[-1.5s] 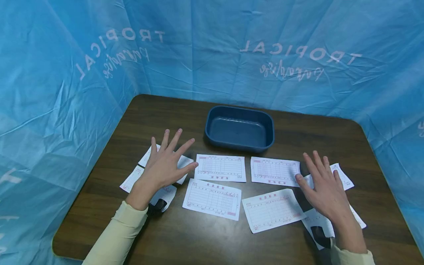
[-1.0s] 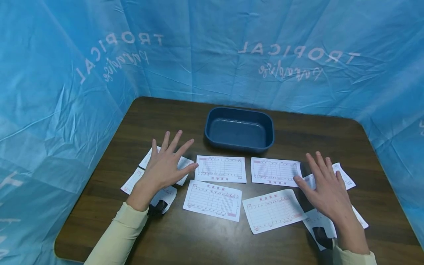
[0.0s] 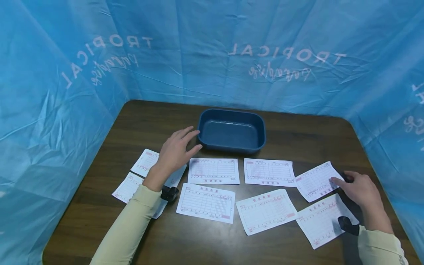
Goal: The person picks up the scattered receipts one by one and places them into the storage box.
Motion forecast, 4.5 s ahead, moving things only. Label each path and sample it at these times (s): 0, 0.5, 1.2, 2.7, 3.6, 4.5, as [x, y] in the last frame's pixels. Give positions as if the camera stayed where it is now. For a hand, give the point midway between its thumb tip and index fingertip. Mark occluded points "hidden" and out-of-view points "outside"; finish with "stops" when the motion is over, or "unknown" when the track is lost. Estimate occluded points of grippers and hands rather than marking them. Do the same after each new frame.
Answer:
white paper receipt with red print: [319, 182] [317, 180] [315, 175] [318, 160] [292, 139] [265, 128]
right hand: [343, 176] [340, 180] [347, 174] [369, 157] [346, 139] [319, 124]

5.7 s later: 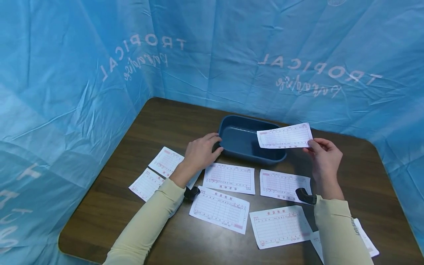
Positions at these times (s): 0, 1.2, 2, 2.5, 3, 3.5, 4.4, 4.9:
white paper receipt with red print: [285, 136] [262, 137] [250, 136] [247, 141] stops
right hand: [314, 138] [287, 137] [268, 139] [268, 142] [285, 142] [299, 150] [329, 177] [344, 195]

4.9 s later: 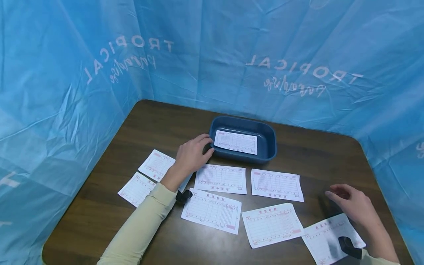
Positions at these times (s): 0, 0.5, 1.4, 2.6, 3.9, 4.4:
white paper receipt with red print: [332, 239] [332, 239] [327, 235] [324, 232] [340, 202] [336, 183]
right hand: [332, 191] [342, 201] [334, 212] [336, 216] [364, 195] [365, 180]

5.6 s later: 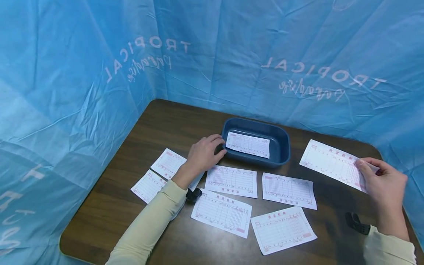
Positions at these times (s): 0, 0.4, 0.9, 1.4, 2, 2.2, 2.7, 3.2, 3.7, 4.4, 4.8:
white paper receipt with red print: [336, 165] [329, 160] [320, 157] [308, 150] [297, 150] [292, 148] [284, 147] [278, 144] [266, 143] [253, 145] [250, 144]
right hand: [363, 161] [354, 155] [344, 151] [330, 144] [316, 142] [310, 140] [302, 138] [293, 134] [281, 132] [268, 134] [264, 135]

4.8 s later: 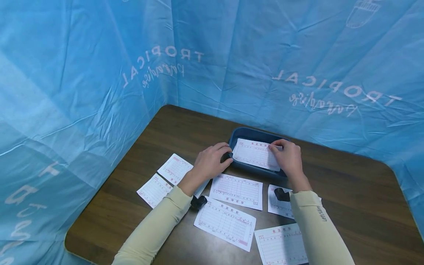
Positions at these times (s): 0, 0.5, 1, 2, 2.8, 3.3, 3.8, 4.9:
white paper receipt with red print: [282, 202] [282, 202] [282, 202] [282, 202] [282, 202] [282, 202] [282, 202] [304, 210]
right hand: [272, 146] [273, 148] [276, 150] [288, 157] [302, 169] [312, 183] [315, 192] [312, 200]

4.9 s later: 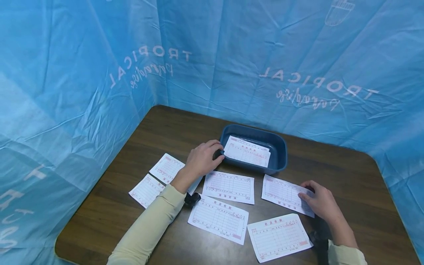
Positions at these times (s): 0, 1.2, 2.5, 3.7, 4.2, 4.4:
white paper receipt with red print: [288, 195] [291, 189] [294, 188] [295, 181] [297, 179] [297, 178]
right hand: [301, 191] [311, 185] [316, 184] [317, 178] [320, 176] [320, 174]

